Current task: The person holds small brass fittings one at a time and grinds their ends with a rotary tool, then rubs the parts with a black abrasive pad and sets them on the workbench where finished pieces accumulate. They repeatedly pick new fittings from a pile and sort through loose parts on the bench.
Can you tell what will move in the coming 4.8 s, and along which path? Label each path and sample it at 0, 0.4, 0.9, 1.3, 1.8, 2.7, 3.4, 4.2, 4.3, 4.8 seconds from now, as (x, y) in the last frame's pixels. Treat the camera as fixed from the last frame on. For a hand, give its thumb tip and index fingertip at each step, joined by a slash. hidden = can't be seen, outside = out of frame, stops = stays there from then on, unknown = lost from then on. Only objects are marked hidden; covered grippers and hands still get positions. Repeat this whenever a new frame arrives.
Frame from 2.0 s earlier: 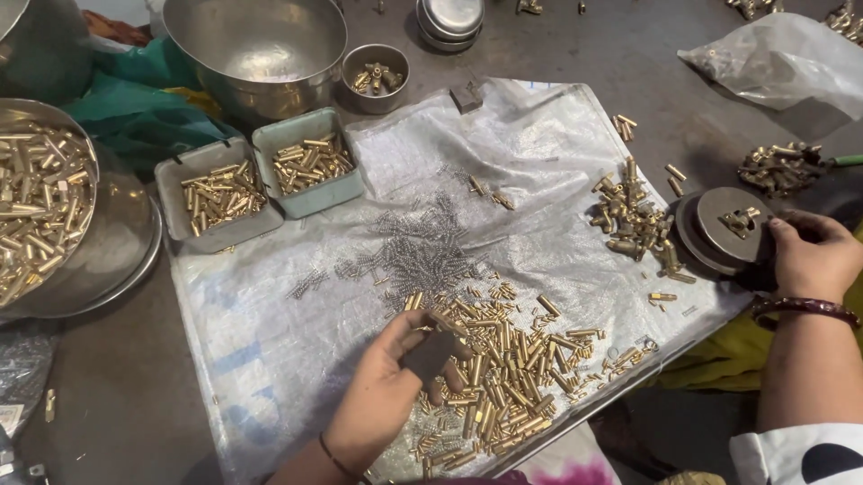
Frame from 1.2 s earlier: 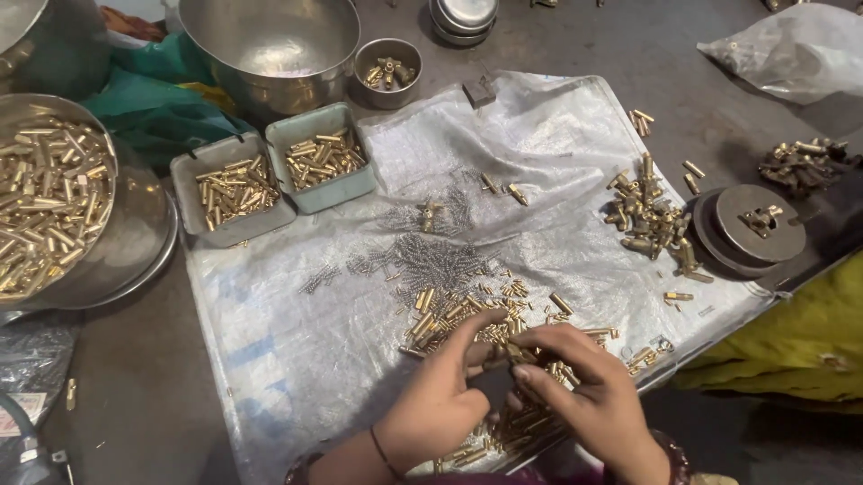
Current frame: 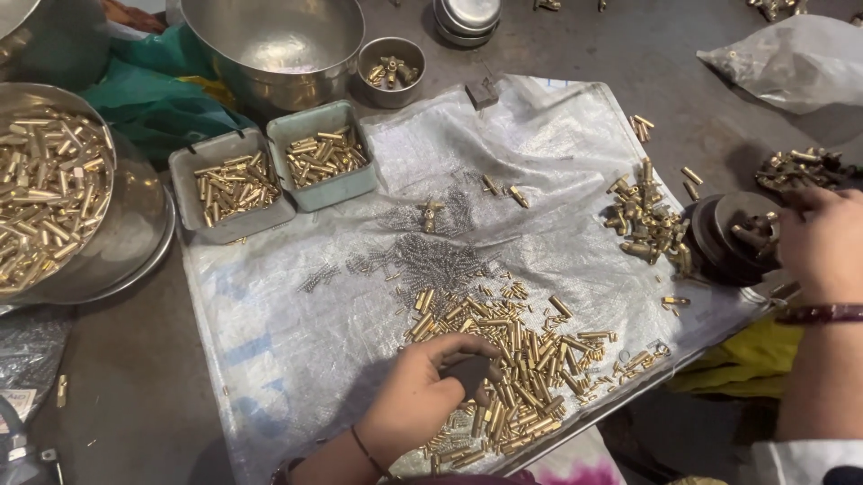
black abrasive pad: (468, 375) (462, 372) (460, 366) (453, 358) (461, 370) (462, 379) (474, 392) (471, 378) (474, 382) (472, 386)
brass fitting: hidden hidden hidden hidden hidden hidden hidden (542, 345) (517, 351) (493, 359)
left hand: (463, 386)/(496, 357) (460, 383)/(490, 355) (454, 379)/(483, 347) (453, 368)/(480, 340) (464, 376)/(489, 354) (464, 384)/(489, 360) (476, 398)/(490, 363) (476, 384)/(495, 346) (477, 389)/(499, 347) (481, 392)/(496, 351)
right hand: (794, 216)/(802, 209) (784, 216)/(784, 212) (723, 153)/(721, 147) (708, 165)/(699, 152) (650, 309)/(671, 301) (657, 251)/(683, 246) (602, 309)/(612, 296) (571, 341)/(565, 318) (546, 351)/(540, 330) (521, 371)/(517, 348)

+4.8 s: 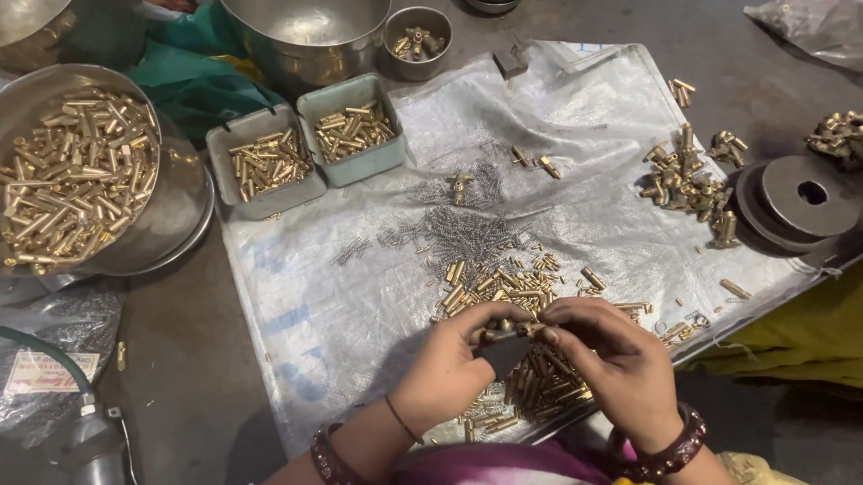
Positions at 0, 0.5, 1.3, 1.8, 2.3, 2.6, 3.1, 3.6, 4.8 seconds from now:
black abrasive pad: (504, 354) (500, 352) (496, 340) (491, 341) (514, 372) (511, 365) (501, 354) (491, 348) (494, 342)
brass fitting: (526, 327) (538, 334) (538, 328) (524, 340) (519, 337) (516, 335) (541, 322) (831, 147) hidden
left hand: (513, 360)/(529, 320) (511, 349)/(528, 331) (508, 342)/(524, 333) (506, 336)/(526, 330) (500, 383)/(510, 320) (503, 371)/(513, 311) (502, 363)/(519, 320) (495, 360)/(508, 316) (507, 349)/(519, 292)
right hand: (555, 339)/(550, 316) (568, 338)/(559, 324) (577, 337)/(572, 319) (565, 334)/(560, 304) (534, 355)/(519, 327) (535, 352)/(520, 332) (569, 324)/(553, 303) (809, 186)/(831, 163) (634, 316)/(622, 265)

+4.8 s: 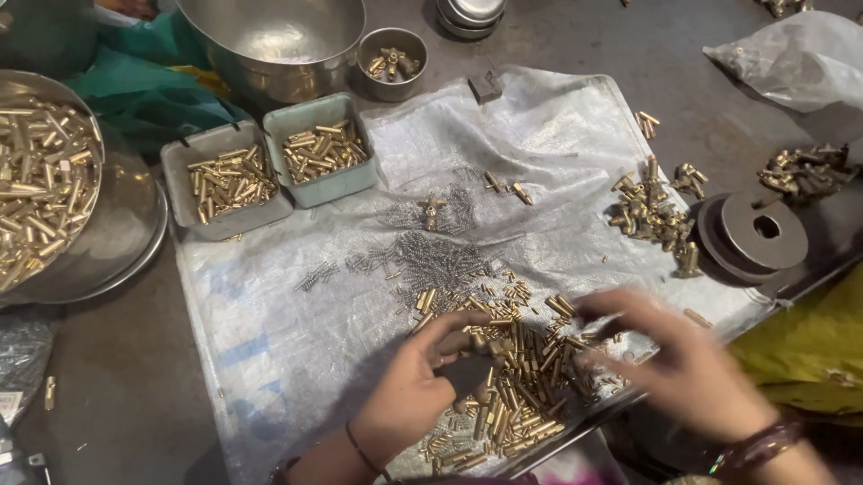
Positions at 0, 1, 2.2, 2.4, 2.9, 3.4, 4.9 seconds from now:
black abrasive pad: (465, 373) (462, 371) (469, 376) (464, 372) (473, 383) (474, 382) (484, 390)
left hand: (478, 382)/(492, 322) (467, 377)/(488, 346) (475, 376)/(488, 342) (461, 384)/(480, 354) (463, 398)/(490, 353) (473, 391)/(495, 346) (470, 393)/(490, 349)
right hand: (604, 348)/(592, 296) (807, 259)/(817, 244) (573, 330)/(581, 299) (642, 312)/(656, 280) (634, 324)/(639, 307) (538, 348)/(529, 330) (539, 339)/(538, 335)

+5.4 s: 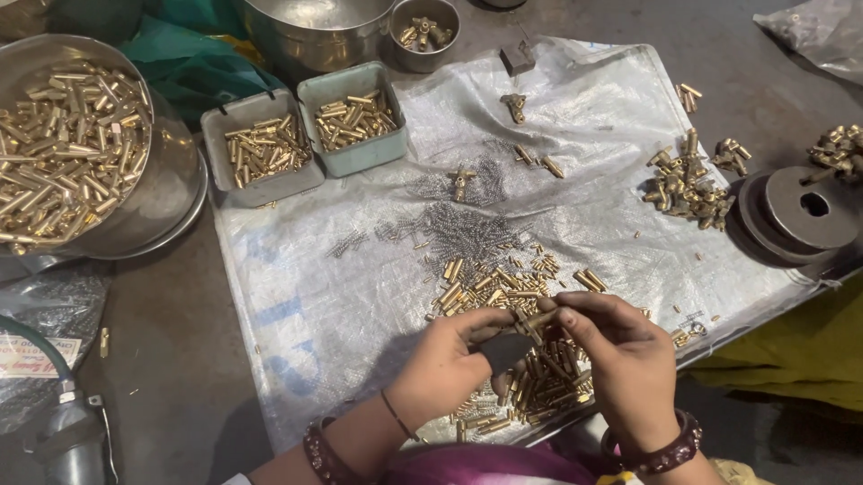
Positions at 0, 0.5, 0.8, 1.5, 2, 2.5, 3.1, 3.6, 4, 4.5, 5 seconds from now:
black abrasive pad: (506, 350) (501, 352) (504, 354) (501, 360) (497, 355) (500, 355) (497, 354) (496, 353) (497, 347) (495, 347) (487, 347)
brass fitting: (534, 322) (518, 324) (512, 332) (513, 336) hidden hidden hidden hidden hidden hidden hidden
left hand: (504, 355)/(520, 322) (500, 360)/(518, 318) (491, 363)/(512, 320) (482, 370)/(512, 329) (487, 364)/(511, 322) (494, 359)/(511, 319) (486, 363)/(510, 320) (490, 360)/(510, 316) (491, 360)/(512, 311) (506, 353)/(505, 288) (495, 352)/(502, 301)
right hand: (571, 317)/(567, 297) (574, 315)/(568, 288) (540, 345)/(532, 321) (542, 341)/(533, 318) (717, 251)/(706, 232) (817, 220)/(814, 214) (833, 228)/(838, 218) (816, 232)/(828, 212) (735, 258)/(748, 222) (616, 286)/(614, 252) (788, 185)/(818, 177)

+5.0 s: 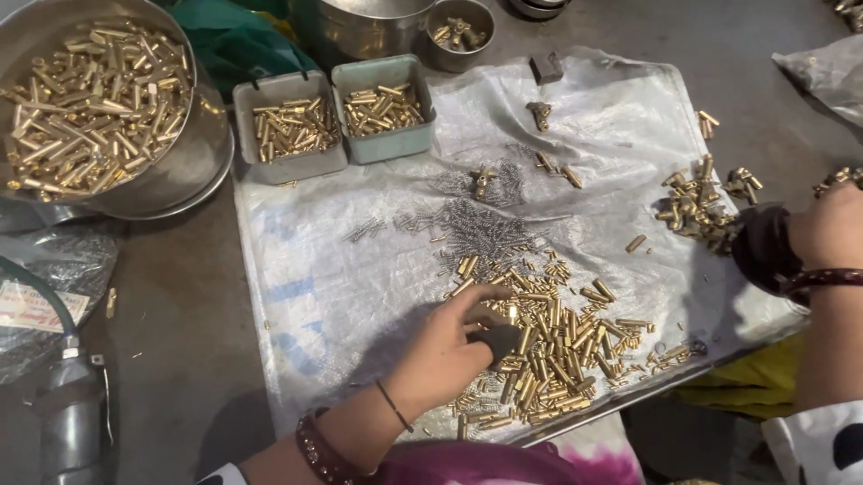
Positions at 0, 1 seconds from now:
right hand: (796, 215)/(826, 209) (645, 224)/(659, 197)

